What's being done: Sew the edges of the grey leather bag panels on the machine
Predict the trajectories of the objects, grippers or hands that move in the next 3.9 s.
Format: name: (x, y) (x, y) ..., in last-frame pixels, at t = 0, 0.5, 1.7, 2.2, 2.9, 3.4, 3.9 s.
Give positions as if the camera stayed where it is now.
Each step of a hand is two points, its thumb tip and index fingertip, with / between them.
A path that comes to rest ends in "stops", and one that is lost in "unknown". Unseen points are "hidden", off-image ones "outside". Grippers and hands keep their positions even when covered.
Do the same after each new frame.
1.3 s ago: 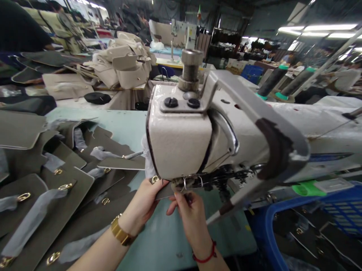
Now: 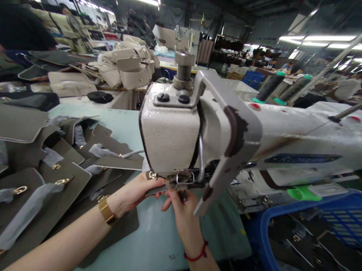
grey leather panel with wrapped handle: (157, 188) (154, 186) (129, 194) (131, 203) stops
grey leather panel with wrapped handle: (120, 161) (120, 161) (120, 161) (120, 161) (99, 164) (39, 217) (109, 155)
small metal thread snips: (183, 196) (180, 202) (188, 217) (202, 222) (179, 226) (150, 187) (202, 225)
left hand: (169, 180)/(168, 185) (167, 178)/(166, 182) (171, 192)/(175, 206) (181, 237)/(183, 236) (88, 147)/(92, 141) (58, 169)/(59, 162) (130, 259)/(146, 239)
right hand: (172, 185)/(162, 205) (170, 194)/(162, 216) (176, 209)/(174, 226) (190, 213)/(188, 228) (173, 225)/(174, 215) (152, 191)/(152, 191) (193, 215)/(188, 219)

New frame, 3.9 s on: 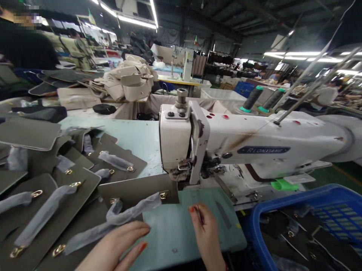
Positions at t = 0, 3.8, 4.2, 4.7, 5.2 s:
grey leather panel with wrapped handle: (139, 193) (142, 174) (139, 188) (138, 186) (136, 185)
small metal thread snips: (200, 215) (183, 189) (183, 188) (183, 195) (182, 214)
right hand: (192, 206)/(188, 212) (174, 182)/(171, 199) (174, 181)/(172, 199) (174, 189)/(169, 201) (174, 208)/(170, 221)

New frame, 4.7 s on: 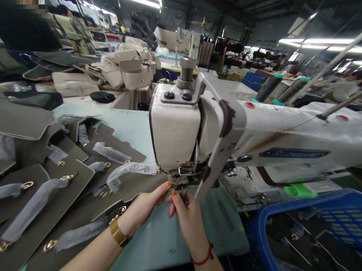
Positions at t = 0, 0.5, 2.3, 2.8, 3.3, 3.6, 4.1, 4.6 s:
grey leather panel with wrapped handle: (133, 184) (131, 184) (125, 207) (125, 217) (156, 232) (168, 233) (169, 244) (167, 250)
small metal thread snips: (184, 197) (182, 215) (168, 191) (171, 194) (182, 194) (188, 193) (189, 222) (188, 223)
right hand: (173, 190)/(168, 203) (173, 209)/(168, 222) (161, 183)/(153, 193) (161, 184)/(158, 198) (170, 190)/(167, 201) (175, 193)/(175, 198) (174, 217)/(170, 224) (174, 216)/(171, 228)

